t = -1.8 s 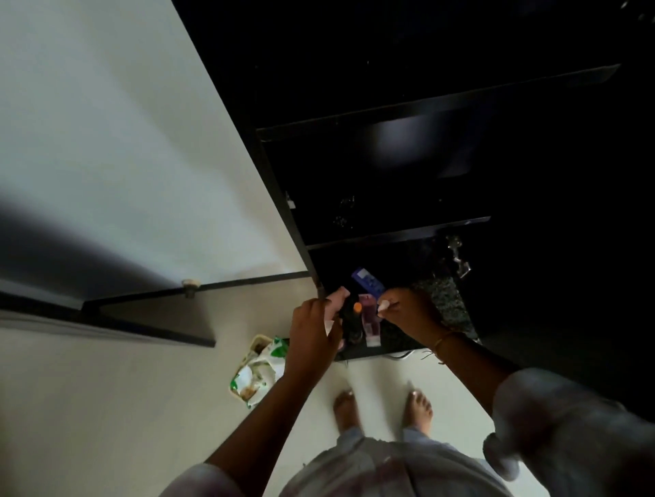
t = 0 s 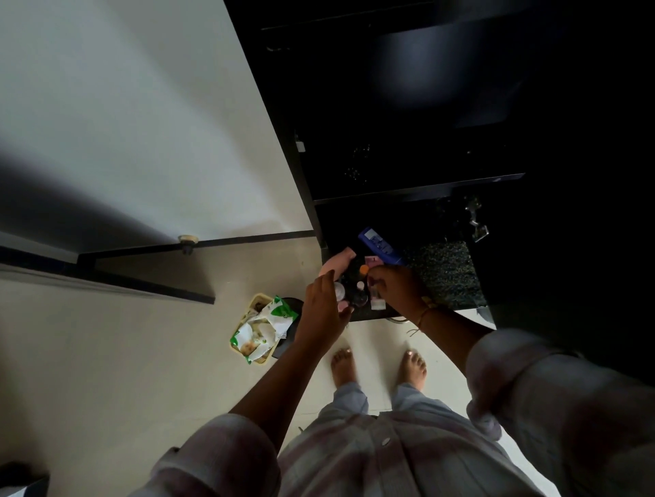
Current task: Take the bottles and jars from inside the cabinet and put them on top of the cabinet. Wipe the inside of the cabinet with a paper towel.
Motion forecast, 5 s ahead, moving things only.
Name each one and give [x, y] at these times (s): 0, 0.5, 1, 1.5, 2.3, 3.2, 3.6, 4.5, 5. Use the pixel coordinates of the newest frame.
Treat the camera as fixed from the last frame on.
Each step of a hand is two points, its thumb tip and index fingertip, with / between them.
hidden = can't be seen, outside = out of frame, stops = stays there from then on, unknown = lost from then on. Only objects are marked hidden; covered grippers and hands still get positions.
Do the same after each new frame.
white paper wipe: hidden hidden hidden [265, 329] [265, 329] [258, 329] [254, 313] [618, 232] [466, 249]
left hand: [353, 310]/[336, 273] [351, 311]/[337, 271] [316, 331]/[298, 307] [276, 411]/[267, 394] [262, 343]/[263, 336] [253, 336]/[255, 340] [226, 329]/[232, 328] unknown
right hand: [376, 282]/[373, 279] [377, 276]/[380, 281] [341, 324]/[341, 317] [301, 403]/[306, 369] [250, 350]/[258, 331] [259, 349]/[268, 333] [243, 322]/[253, 302] unknown

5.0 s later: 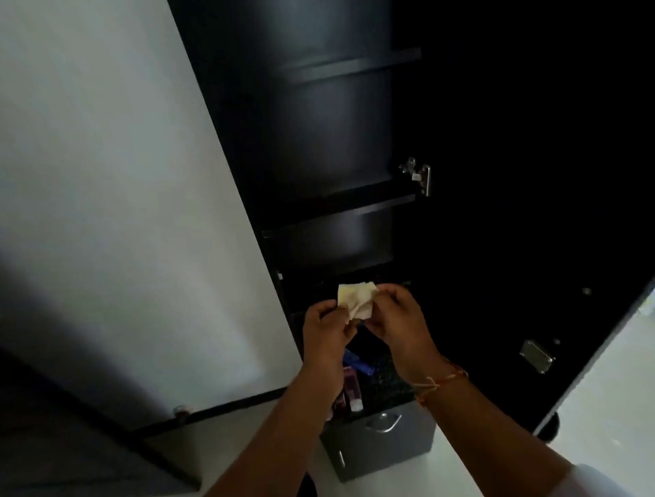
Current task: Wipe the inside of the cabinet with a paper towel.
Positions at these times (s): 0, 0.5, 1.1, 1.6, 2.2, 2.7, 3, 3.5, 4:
white paper wipe: [357, 300] [365, 354] [382, 370] [391, 385] [406, 389] [414, 368] [407, 352] [433, 389] [412, 354]
left hand: [346, 309]/[344, 303] [348, 339]/[353, 343] [368, 353]/[368, 350] [385, 373]/[380, 374] [392, 388]/[398, 381] [384, 400]/[380, 384] [381, 399]/[377, 382] [381, 402]/[379, 382] [385, 404]/[380, 386]
right hand: [370, 297]/[371, 292] [358, 346]/[365, 336] [390, 360]/[394, 354] [395, 367]/[389, 362] [411, 383]/[403, 375] [409, 376]/[415, 370] [402, 358]/[407, 345] [424, 394]/[431, 386] [405, 356]/[411, 352]

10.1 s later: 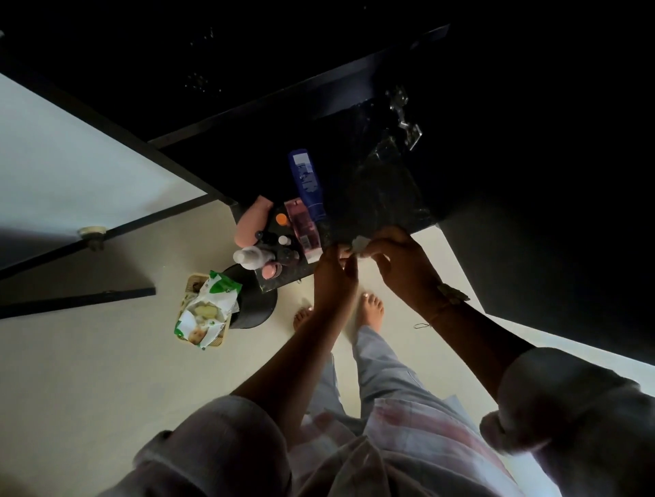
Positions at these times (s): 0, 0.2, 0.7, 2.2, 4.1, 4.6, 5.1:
white paper wipe: [359, 246] [358, 252] [377, 251] [362, 192] hidden [361, 215] [336, 211]
left hand: [352, 255]/[352, 246] [366, 251]/[361, 243] [374, 251]/[371, 238] [346, 235]/[344, 210] [359, 245]/[346, 210] unknown
right hand: [378, 258]/[367, 254] [382, 265]/[370, 264] [380, 256]/[385, 242] [361, 212]/[362, 227] unknown

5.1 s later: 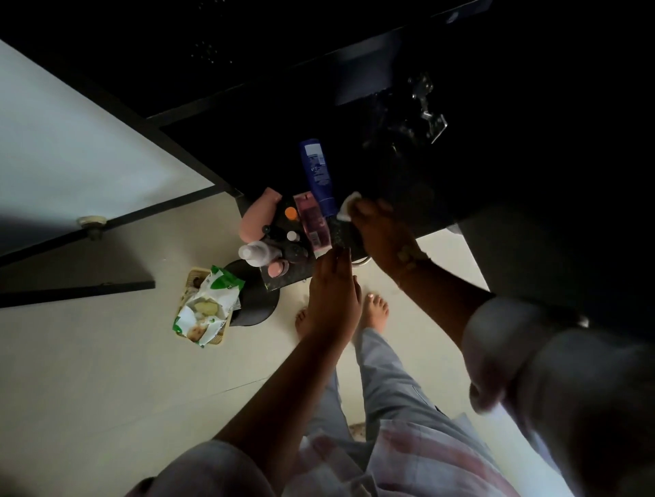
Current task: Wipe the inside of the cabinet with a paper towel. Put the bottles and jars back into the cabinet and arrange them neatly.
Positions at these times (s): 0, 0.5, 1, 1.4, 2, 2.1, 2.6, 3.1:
white paper wipe: [349, 207] [391, 216] [347, 294] [238, 341] [184, 310] [190, 309] hidden hidden
left hand: [352, 283]/[346, 248] [353, 289]/[346, 255] [353, 304]/[348, 284] [229, 338]/[230, 341] [193, 314]/[200, 319] [192, 316]/[198, 322] [206, 324]/[207, 323] [266, 286]/[271, 289]
right hand: [365, 225]/[354, 205] [407, 228]/[391, 220] [350, 291]/[354, 287] [256, 340]/[247, 330] [230, 334]/[229, 325] [230, 332]/[228, 323] [232, 346]/[229, 330] [319, 274]/[327, 277]

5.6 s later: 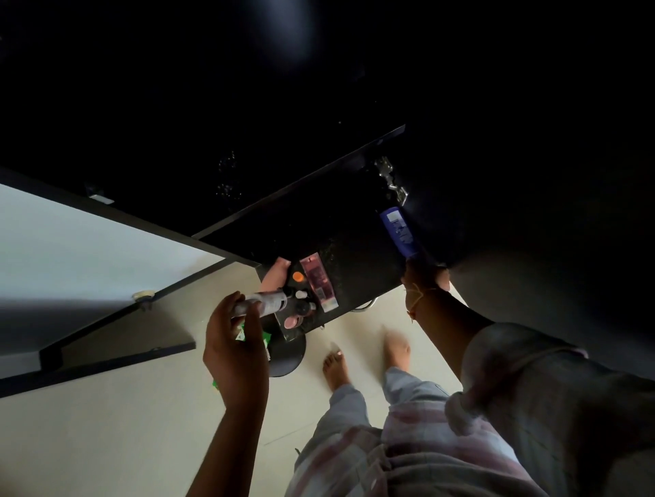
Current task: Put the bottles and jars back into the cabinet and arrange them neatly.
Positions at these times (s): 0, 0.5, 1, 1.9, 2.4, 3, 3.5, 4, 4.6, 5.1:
small pink bottle: [293, 322] [293, 322] [292, 322] [291, 321] [295, 322] [337, 301] [388, 257] stops
small dark bottle with black cap: [305, 307] [305, 307] [305, 307] [305, 307] [338, 296] [381, 281] [412, 259] stops

